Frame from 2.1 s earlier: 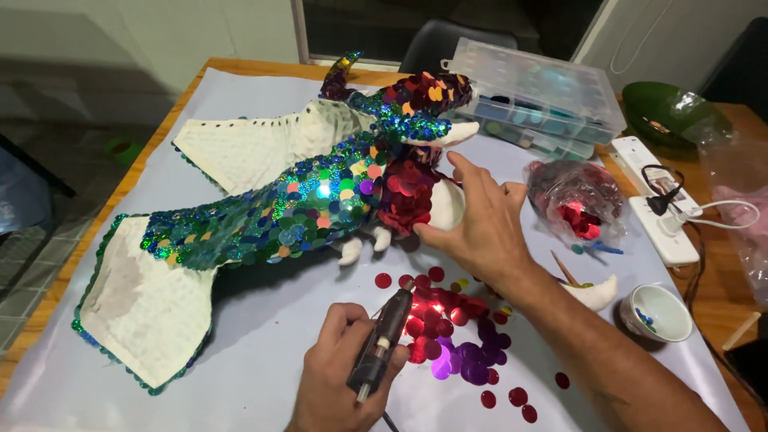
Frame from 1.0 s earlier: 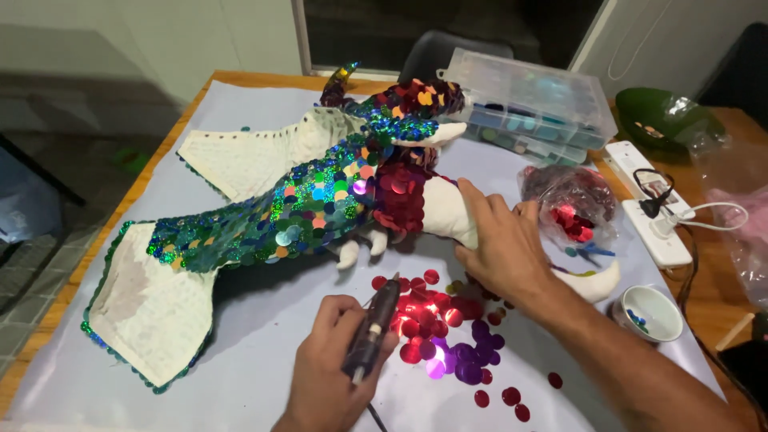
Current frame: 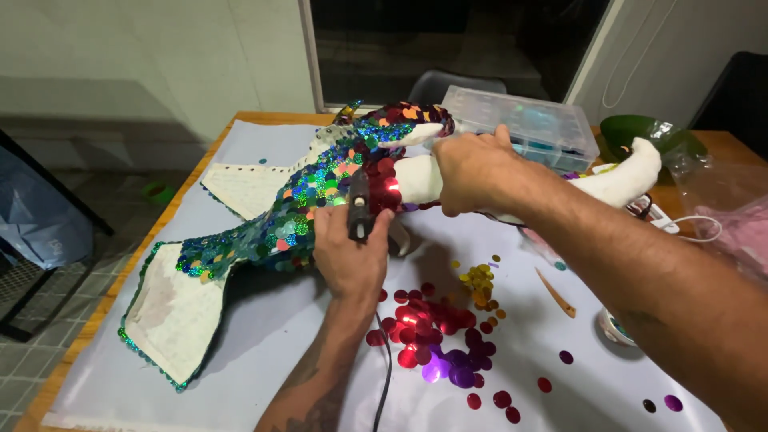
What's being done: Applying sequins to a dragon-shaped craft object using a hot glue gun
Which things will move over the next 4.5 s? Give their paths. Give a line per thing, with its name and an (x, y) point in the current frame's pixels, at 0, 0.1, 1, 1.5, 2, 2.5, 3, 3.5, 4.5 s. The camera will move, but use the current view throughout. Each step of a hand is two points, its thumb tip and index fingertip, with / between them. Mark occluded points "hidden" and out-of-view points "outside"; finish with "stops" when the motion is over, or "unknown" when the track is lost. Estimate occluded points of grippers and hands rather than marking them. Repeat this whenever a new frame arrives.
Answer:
sequined plush dragon: (355, 186) (357, 185) (363, 202) (366, 210) (364, 210) (349, 180) (340, 168) (349, 176) (365, 167)
black hot glue gun: (359, 206) (365, 205) (359, 265) (380, 260) (367, 357) stops
left hand: (390, 217)/(359, 217) (391, 216)/(362, 215) (379, 272)/(363, 275) (399, 267)/(384, 264) (351, 387)/(351, 361) (387, 238)/(369, 155) (361, 183)/(363, 181) (371, 182)/(367, 181) (388, 210)/(423, 136)
right hand: (453, 209)/(452, 184) (453, 209)/(454, 185) (454, 246)/(447, 182) (446, 260)/(429, 232) (444, 254)/(443, 199) (442, 170)/(433, 161) (430, 186)/(397, 164) (410, 207)/(389, 198) (419, 196)/(410, 200)

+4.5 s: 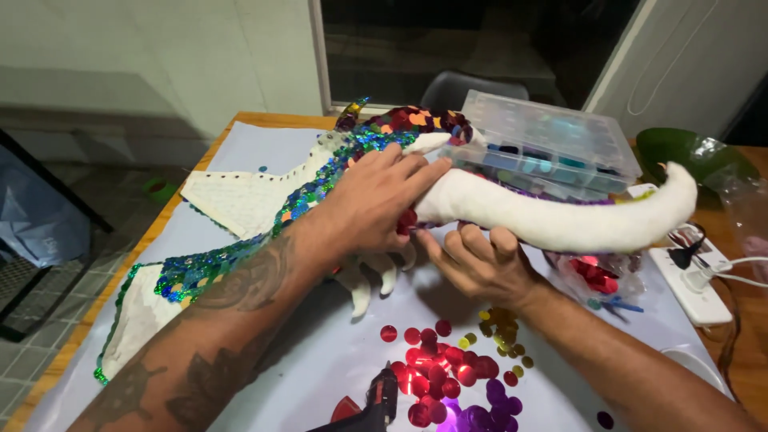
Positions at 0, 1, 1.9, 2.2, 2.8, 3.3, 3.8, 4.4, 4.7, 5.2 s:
sequined plush dragon: (378, 192) (380, 201) stops
left hand: (402, 241)/(448, 158) (404, 243)/(448, 160) (403, 246)/(453, 162) (409, 245)/(450, 164) (405, 247)/(451, 167) (408, 246)/(451, 169) (415, 248)/(452, 173) (416, 240)/(455, 175) (418, 234)/(456, 168) (418, 238)/(455, 167)
right hand: (441, 230)/(430, 234) (430, 234)/(418, 233) (430, 233)/(423, 235) (430, 235)/(426, 242) (422, 229)/(433, 242) (429, 236)/(420, 235) (432, 238)/(424, 240) (432, 234)/(426, 244) (438, 232)/(429, 244) (430, 237)/(430, 248)

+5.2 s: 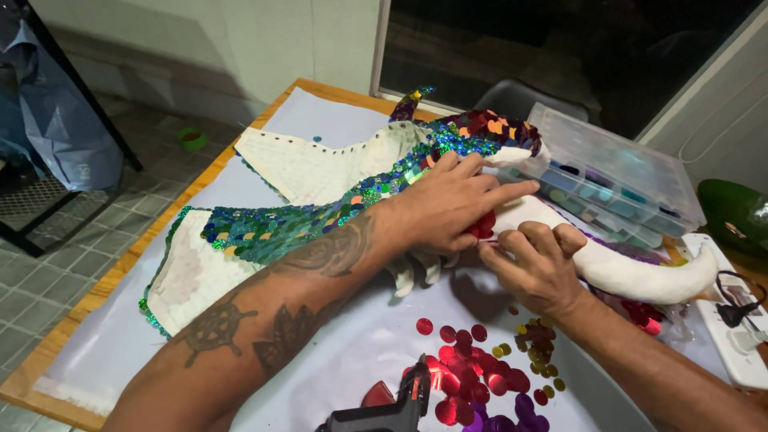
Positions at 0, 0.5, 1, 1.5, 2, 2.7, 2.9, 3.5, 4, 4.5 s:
sequined plush dragon: (439, 198) (445, 197) (446, 202) (440, 203) (436, 206) (430, 204) (436, 221) stops
black hot glue gun: (404, 406) (404, 406) (404, 406) (404, 406) (404, 406) (404, 406) (404, 406) (387, 416) (382, 397) (400, 431)
left hand: (475, 241)/(537, 177) (468, 248)/(537, 169) (468, 246)/(539, 175) (464, 248)/(532, 175) (457, 256)/(529, 182) (417, 308)/(414, 257) (403, 340)/(404, 298) outside/(373, 378) outside/(378, 367) outside
right hand: (493, 241)/(488, 253) (497, 233)/(497, 226) (502, 263)/(525, 209) (478, 247)/(513, 199) (503, 297)/(538, 203) (570, 255)/(551, 220) (554, 284)/(553, 221) (518, 408)/(521, 392) (513, 415)/(521, 394) (531, 392)/(526, 384)

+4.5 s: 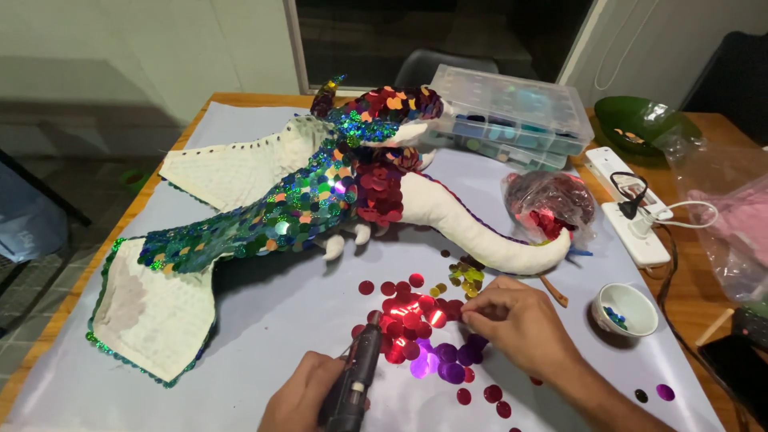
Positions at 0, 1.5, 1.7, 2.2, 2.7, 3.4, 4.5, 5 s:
black hot glue gun: (355, 378) (347, 375) (356, 380) (359, 376) (365, 378) (368, 379) (331, 362) (343, 360)
purple sequin: hidden (465, 339) (466, 342) (423, 305) (407, 310) (404, 319) (405, 265) (415, 238)
left hand: (355, 396)/(363, 377) (365, 402)/(353, 380) (366, 397)/(355, 388) (364, 398)/(360, 389) (380, 405)/(368, 383) (376, 400)/(375, 386) (328, 407)/(317, 358) (326, 366)/(315, 321)
right hand: (466, 317)/(462, 312) (456, 349)/(455, 326) (459, 346)/(462, 337) (431, 317)/(426, 309) (413, 313)/(413, 322) (412, 314)/(409, 333) (412, 270)/(417, 276) (422, 241)/(418, 240)

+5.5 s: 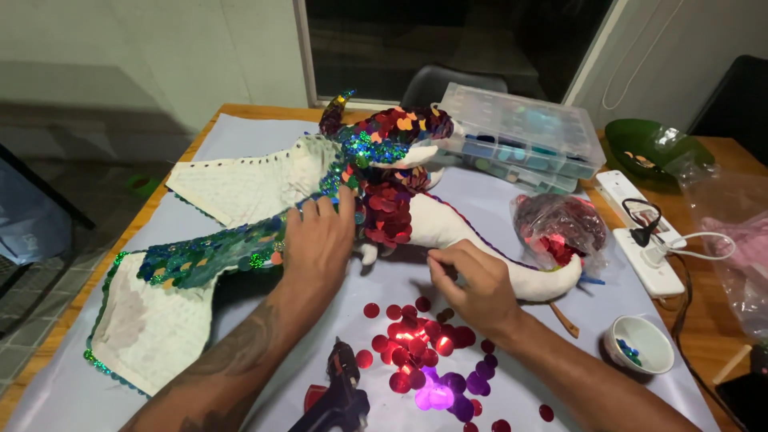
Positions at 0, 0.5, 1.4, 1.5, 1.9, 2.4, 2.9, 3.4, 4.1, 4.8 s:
purple sequin: (404, 257) (388, 249) (388, 252) (389, 247) hidden hidden hidden hidden hidden hidden
left hand: (343, 227)/(342, 189) (340, 205)/(343, 195) (338, 207)/(341, 194) (337, 207)/(340, 194) (342, 209)/(341, 193) (340, 213)/(338, 190) (388, 244)/(417, 178) (396, 251)/(424, 170) (397, 242)/(425, 166) (392, 242)/(423, 170)
right hand: (425, 257)/(426, 254) (396, 252)/(396, 256) (393, 254)/(394, 260) (395, 251)/(395, 257) (398, 244)/(402, 253) (405, 258)/(396, 248) (432, 268)/(452, 188) (442, 259)/(447, 193) stops

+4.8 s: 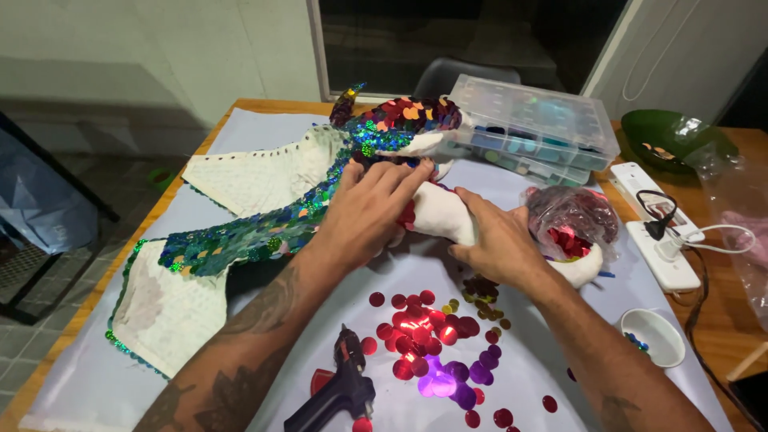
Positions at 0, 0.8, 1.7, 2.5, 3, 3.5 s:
black hot glue gun: (348, 379) (348, 379) (331, 354) (396, 330) (402, 307) (399, 313)
red sequin: hidden hidden (437, 326) (423, 269) (419, 281) (420, 283)
left hand: (397, 234)/(428, 162) (417, 273)/(414, 214) (332, 394)/(319, 354) (378, 343)/(381, 346) (392, 323)/(389, 338) (387, 325)/(384, 342)
right hand: (451, 254)/(456, 188) (454, 257)/(463, 189) (441, 332)/(441, 319) (430, 264)/(427, 272) (428, 277)/(420, 285) (429, 282)/(422, 284)

